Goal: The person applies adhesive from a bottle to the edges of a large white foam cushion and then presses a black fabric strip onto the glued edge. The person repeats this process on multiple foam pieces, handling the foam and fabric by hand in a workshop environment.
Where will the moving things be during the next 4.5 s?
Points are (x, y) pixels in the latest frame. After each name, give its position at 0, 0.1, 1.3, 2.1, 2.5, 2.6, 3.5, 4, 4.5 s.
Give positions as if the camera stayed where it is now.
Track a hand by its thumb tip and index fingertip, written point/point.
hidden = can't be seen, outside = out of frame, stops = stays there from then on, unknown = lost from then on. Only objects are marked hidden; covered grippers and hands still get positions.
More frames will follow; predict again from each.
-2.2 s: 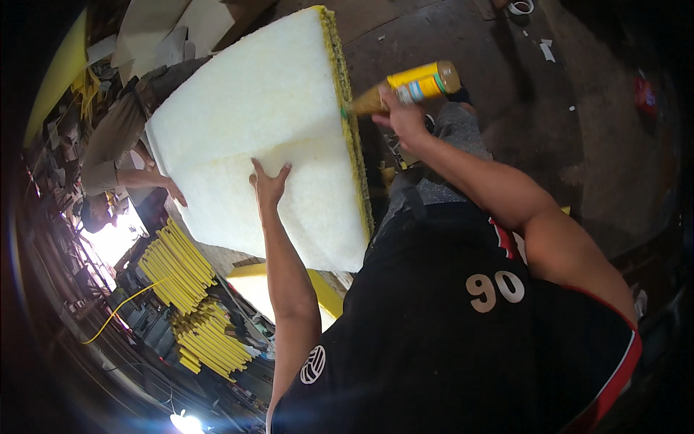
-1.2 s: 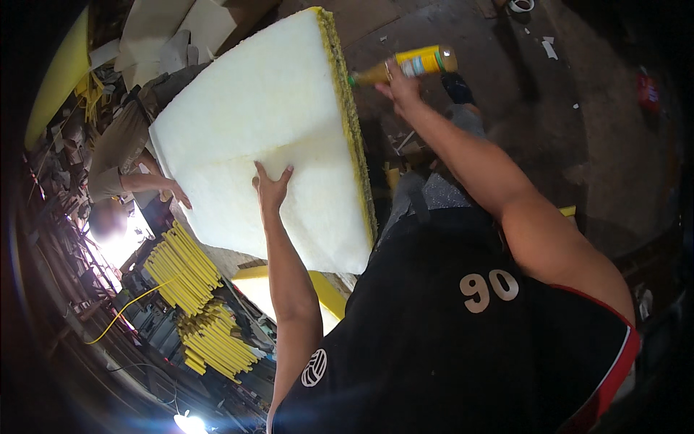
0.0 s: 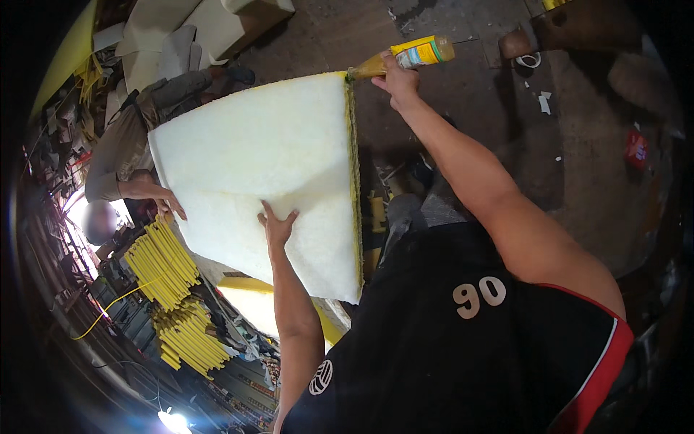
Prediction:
glue bottle with yellow label and green cap: (404, 58) (403, 56) (399, 103) (469, 49) (499, 92) (486, 101) (495, 21) outside outside
left hand: (296, 212)/(260, 200) (298, 213)/(262, 202) (308, 210)/(269, 200) (357, 236)/(329, 238) (339, 262)/(322, 262) (327, 260)/(311, 261) (292, 189)/(274, 203) (273, 195)/(276, 197) (167, 168)/(165, 171)
right hand: (385, 54)/(388, 56) (384, 51)/(387, 54) (382, 100)/(386, 104) (475, 72)/(480, 51) (501, 113)/(502, 108) (497, 118)/(497, 115) (511, 39)/(510, 33) outside outside

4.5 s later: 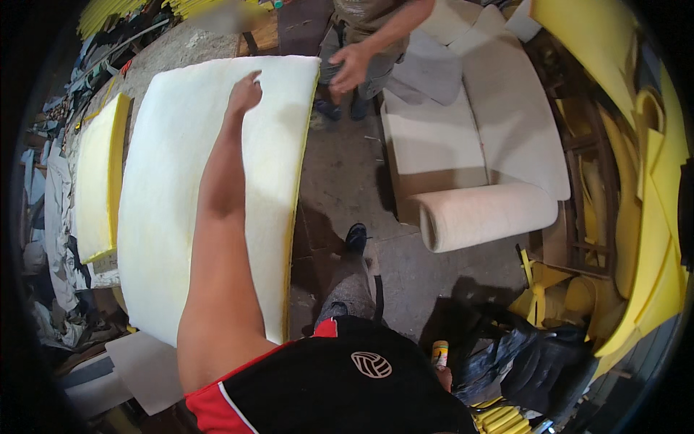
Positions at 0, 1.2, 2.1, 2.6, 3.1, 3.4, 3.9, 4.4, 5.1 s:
glue bottle with yellow label and green cap: (439, 357) (485, 287) (463, 217) (448, 232) (416, 236) (421, 245) (417, 244) (411, 236) (396, 200)
left hand: (259, 82)/(260, 72) (402, 197)/(401, 197) (369, 263)/(361, 255) (346, 305)/(340, 302) (334, 321)/(334, 322) (327, 341)/(328, 340) (325, 336)/(325, 331) (326, 334)/(329, 331) (325, 313)/(322, 312)
right hand: (432, 369)/(441, 371) (481, 299)/(492, 296) (467, 233)/(471, 218) (456, 247)/(458, 233) (427, 252)/(430, 235) (429, 259)/(437, 246) (426, 260)/(435, 247) (420, 250)/(428, 236) (407, 212)/(409, 200)

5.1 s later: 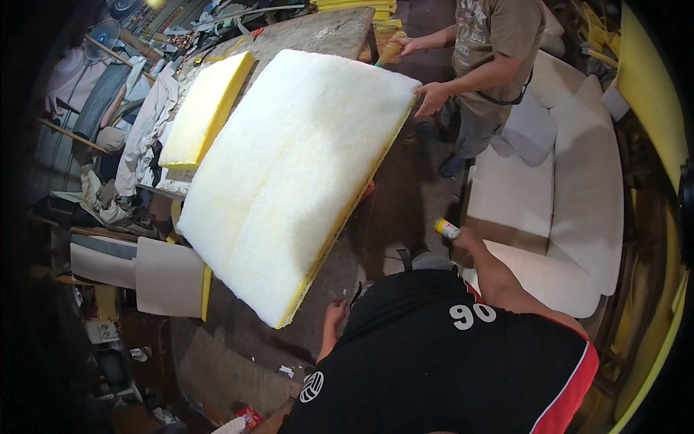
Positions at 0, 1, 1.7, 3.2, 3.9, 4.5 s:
glue bottle with yellow label and green cap: (449, 230) (445, 225) (452, 235) (272, 281) (292, 292) (353, 319)
left hand: (345, 301)/(344, 300) (359, 314)/(358, 313) (370, 320)/(366, 319) (322, 369)/(327, 368) (262, 339)/(264, 337) (248, 246)/(239, 222)
right hand: (455, 244)/(461, 235) (454, 237)/(459, 228) (461, 244)/(462, 233) (265, 282)/(272, 275) (275, 294)/(287, 284) (343, 312)/(348, 308)

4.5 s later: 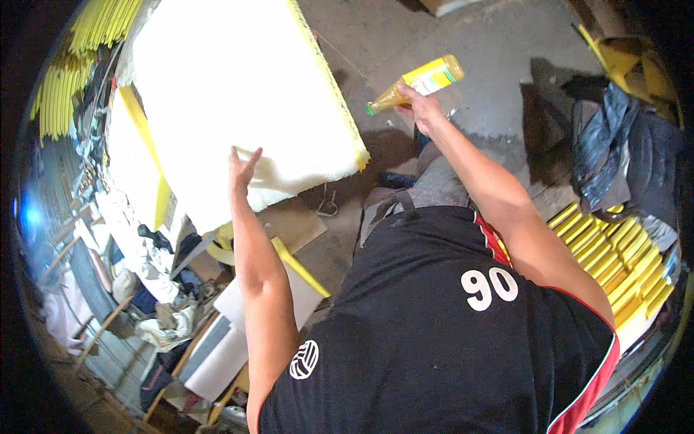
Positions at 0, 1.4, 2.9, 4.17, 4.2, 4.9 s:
glue bottle with yellow label and green cap: (418, 84) (407, 118) (421, 137) (406, 76) (399, 65) (458, 159)
left hand: (258, 150)/(232, 149) (263, 166)/(238, 156) (315, 238)/(309, 228) (331, 232)/(328, 226) (331, 234)/(327, 228) (351, 236)/(349, 233)
right hand: (401, 84)/(402, 83) (388, 114)/(388, 115) (404, 131)/(410, 131) (393, 91)/(403, 77) (386, 80)/(395, 63) (471, 184)/(473, 170)

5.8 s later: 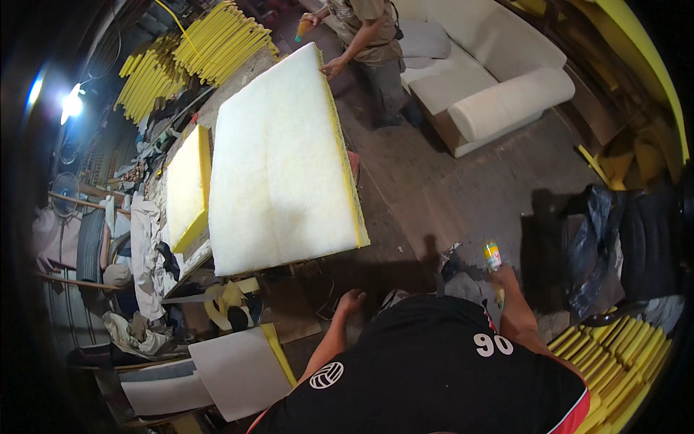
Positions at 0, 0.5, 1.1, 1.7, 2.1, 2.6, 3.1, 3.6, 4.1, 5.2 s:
glue bottle with yellow label and green cap: (493, 261) (495, 256) (495, 247) (497, 257) (499, 255) (492, 246) (454, 190) (385, 162) (379, 148) (384, 158)
left hand: (362, 299)/(358, 294) (382, 300)/(376, 298) (387, 286)/(381, 284) (382, 292)/(377, 289) (388, 291)/(384, 289) (377, 302)/(372, 300) (356, 321)/(351, 319) (335, 314)/(331, 312) (316, 315)/(313, 312) (310, 308)/(305, 305)
right hand: (488, 277)/(497, 270) (496, 272)/(502, 264) (497, 263)/(504, 253) (499, 274)/(506, 265) (500, 273)/(508, 261) (495, 260)/(501, 251) (438, 199)/(445, 192) (373, 166)/(381, 163) (367, 146)/(372, 150) (374, 161)/(379, 165)

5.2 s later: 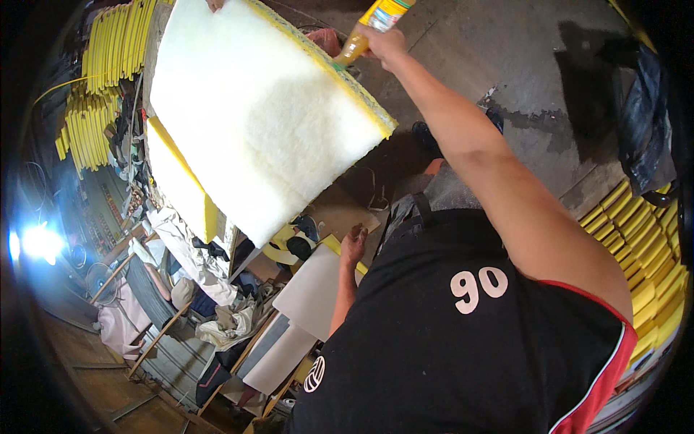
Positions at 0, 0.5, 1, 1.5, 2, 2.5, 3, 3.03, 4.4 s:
glue bottle with yellow label and green cap: (374, 24) (400, 48) (439, 91) (445, 89) (430, 71) (434, 99) (444, 118) (447, 119) (406, 181)
left hand: (365, 230)/(359, 225) (364, 229)/(359, 223) (358, 221)/(352, 214) (363, 211)/(357, 204) (373, 211)/(368, 206) (369, 203)/(367, 196) (369, 222)/(368, 217) (372, 228)/(370, 223) (265, 176)/(250, 153)
right hand: (362, 32)/(371, 33) (385, 49)/(392, 51) (420, 89)/(425, 91) (428, 93)/(432, 93) (413, 86)/(420, 82) (422, 110)/(436, 99) (422, 129)/(432, 119) (424, 129)/(433, 119) (397, 172)/(401, 166)

